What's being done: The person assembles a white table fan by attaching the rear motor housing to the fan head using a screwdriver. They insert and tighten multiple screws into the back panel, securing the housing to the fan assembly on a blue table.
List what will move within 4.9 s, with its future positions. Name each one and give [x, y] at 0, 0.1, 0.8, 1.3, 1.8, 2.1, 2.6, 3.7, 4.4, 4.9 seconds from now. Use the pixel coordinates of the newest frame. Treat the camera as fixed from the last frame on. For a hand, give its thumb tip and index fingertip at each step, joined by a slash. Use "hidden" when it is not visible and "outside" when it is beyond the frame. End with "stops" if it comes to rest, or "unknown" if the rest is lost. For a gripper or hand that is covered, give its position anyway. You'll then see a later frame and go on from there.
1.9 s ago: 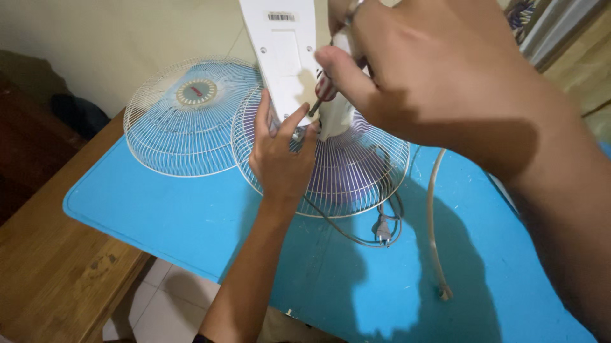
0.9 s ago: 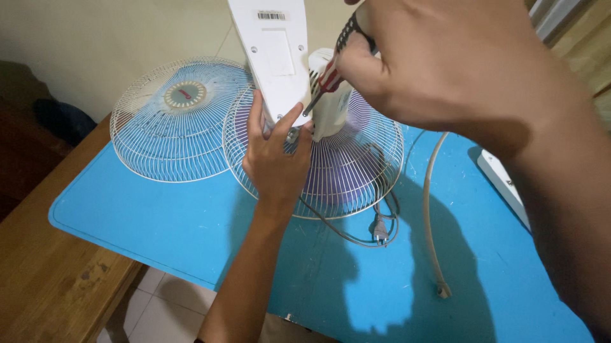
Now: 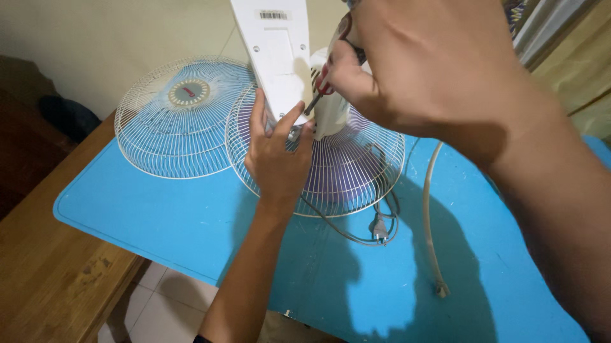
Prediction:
flag-patterned screwdriver: [329, 74] [327, 76] [333, 78] [334, 71] [339, 77] [344, 73] [346, 77] [338, 77] [348, 71] [418, 54]
left hand: [311, 125]/[300, 106] [311, 125]/[300, 106] [312, 123]/[301, 106] [312, 122]/[300, 104] [311, 122]/[299, 104] [313, 123]/[301, 105] [313, 126]/[301, 105] [312, 124]/[300, 105] [310, 117]/[298, 97] [322, 108]/[304, 78]
right hand: [339, 56]/[369, 54] [339, 55]/[349, 45] [342, 55]/[378, 49] [341, 49]/[358, 1] [339, 49]/[364, 22] [349, 57]/[378, 26] [340, 38]/[373, 24] [353, 71]/[367, 20] [361, 50]/[384, 29] [485, 29]/[474, 38]

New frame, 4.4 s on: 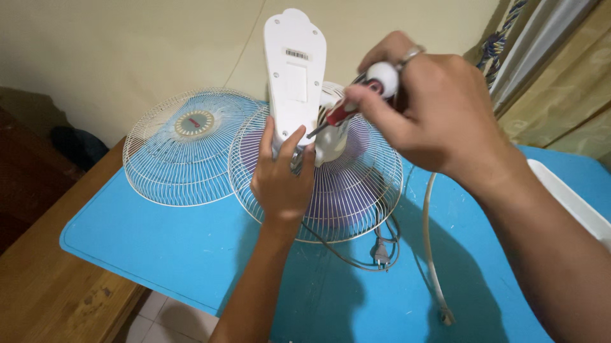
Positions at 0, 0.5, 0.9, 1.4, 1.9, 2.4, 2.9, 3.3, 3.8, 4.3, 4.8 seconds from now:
flag-patterned screwdriver: [345, 109] [407, 92] [395, 108] [387, 111] [497, 160] outside [585, 235] [541, 226] [516, 223] [517, 221] [530, 209]
white table fan: [307, 141] [310, 135] [312, 146] [312, 152] [271, 159] stops
white plastic tray: [568, 208] [568, 208] [568, 208] [568, 208] [568, 208] [557, 216] [535, 208] [531, 201] [527, 195] stops
left hand: [311, 146]/[300, 129] [322, 138]/[305, 112] [315, 109]/[297, 77] [307, 103]/[296, 69] [440, 139]/[443, 124] [548, 243]/[541, 244] [497, 227]/[508, 226] [490, 206]/[497, 202] [482, 218]/[483, 216] [481, 224]/[486, 220] [496, 207]/[495, 206]
right hand: [356, 91]/[375, 73] [463, 72]/[455, 78] [445, 98]/[435, 102] [413, 122]/[415, 122] [541, 135]/[516, 139] outside [560, 237]/[576, 232] [530, 234]/[536, 220] [509, 230]/[515, 213] [510, 228]/[515, 214] [513, 213]/[522, 205]

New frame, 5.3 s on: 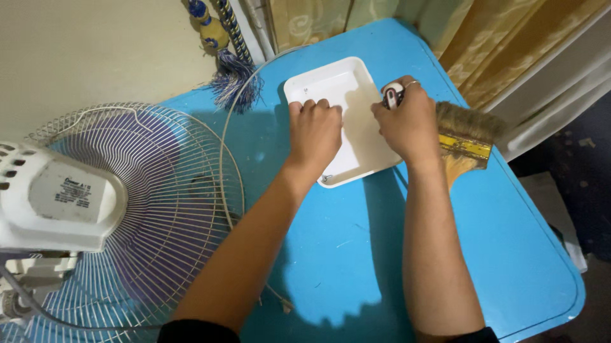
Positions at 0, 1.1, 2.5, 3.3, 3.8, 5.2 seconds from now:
flag-patterned screwdriver: [393, 98] [239, 168] outside outside outside outside
white table fan: [83, 208] [83, 208] [128, 160] [128, 158] [132, 161] [133, 164]
small metal screw: hidden [139, 198] hidden outside outside outside
left hand: [332, 123]/[336, 122] [179, 176]/[164, 156] outside outside outside outside
right hand: [373, 107]/[386, 96] [198, 168]/[208, 159] outside outside outside outside

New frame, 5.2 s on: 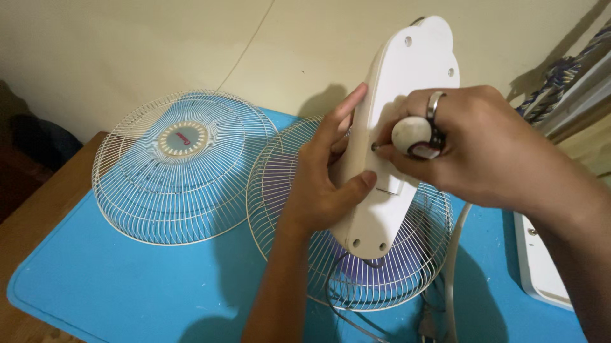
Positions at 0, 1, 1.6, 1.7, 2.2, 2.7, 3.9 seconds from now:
flag-patterned screwdriver: [420, 142] [417, 107] [490, 48] [480, 57] [457, 64] [468, 55] [462, 65]
small metal screw: [375, 147] [350, 127] [350, 127] [350, 127] [352, 127] [351, 129] [340, 135]
left hand: [369, 180]/[358, 93] [353, 160]/[335, 84] [348, 148]/[325, 86] [348, 148]/[325, 84] [350, 148]/[327, 84] [349, 151]/[325, 86] [341, 147]/[345, 132]
right hand: [387, 163]/[387, 140] [374, 126]/[391, 122] [537, 38]/[529, 16] [535, 41]/[527, 19] [522, 26]/outside [550, 12]/outside [547, 27]/[524, 17]

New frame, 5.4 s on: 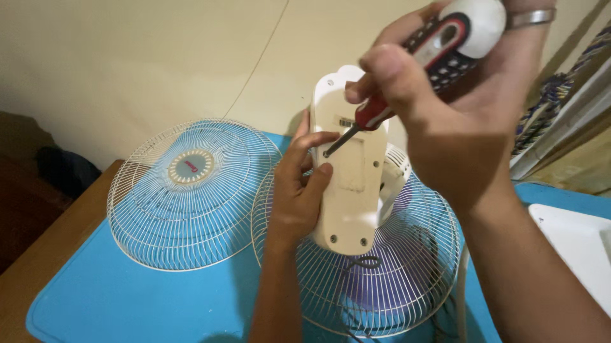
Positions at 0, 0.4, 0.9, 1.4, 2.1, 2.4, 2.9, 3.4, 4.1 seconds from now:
flag-patterned screwdriver: [387, 100] [383, 97] [396, 102] [412, 119] [481, 234] [514, 265] [508, 277] [526, 274] [524, 269]
white table fan: [351, 204] [351, 209] [354, 211] [347, 206] [360, 222] [370, 236] [378, 253] [381, 248] [380, 243]
small metal screw: [326, 154] [323, 153] [319, 150] [318, 148] [350, 173] [364, 193] [371, 207] [386, 210] [389, 206]
left hand: [328, 169]/[331, 136] [325, 174]/[328, 135] [322, 162]/[328, 145] [324, 159]/[327, 142] [362, 204]/[362, 158] [375, 229]/[360, 148] [388, 243]/[384, 176] [398, 244]/[408, 187] [399, 233]/[408, 180]
right hand: [400, 63]/[448, 15] [423, 72]/[428, 16] [425, 78]/[443, 38] [454, 92]/[481, 78] [567, 262]/[564, 248] [600, 312]/[610, 269] outside/[599, 332] outside/[604, 306] [591, 287]/[577, 261]

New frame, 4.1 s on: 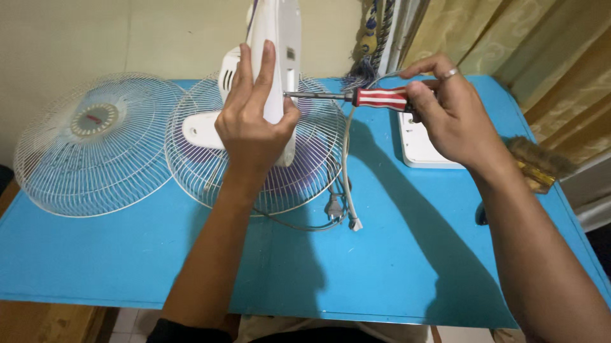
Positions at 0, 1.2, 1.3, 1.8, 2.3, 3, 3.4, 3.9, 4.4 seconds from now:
flag-patterned screwdriver: [370, 97] [367, 85] [365, 86] [361, 87] [359, 84] [358, 81] [358, 82] [362, 80] [362, 81]
small metal screw: [286, 93] [282, 86] [279, 88] stops
left hand: [284, 100]/[267, 43] [282, 94]/[260, 35] [281, 94]/[256, 34] [278, 94]/[254, 33] [277, 95]/[250, 32] [277, 96]/[251, 35] stops
right hand: [404, 91]/[400, 80] [407, 77]/[417, 65] [404, 86]/[419, 62] [401, 76]/[406, 75] [402, 76]/[405, 81] [405, 65]/[411, 71] [403, 65]/[408, 84] [398, 65]/[402, 76] [402, 76]/[408, 71]

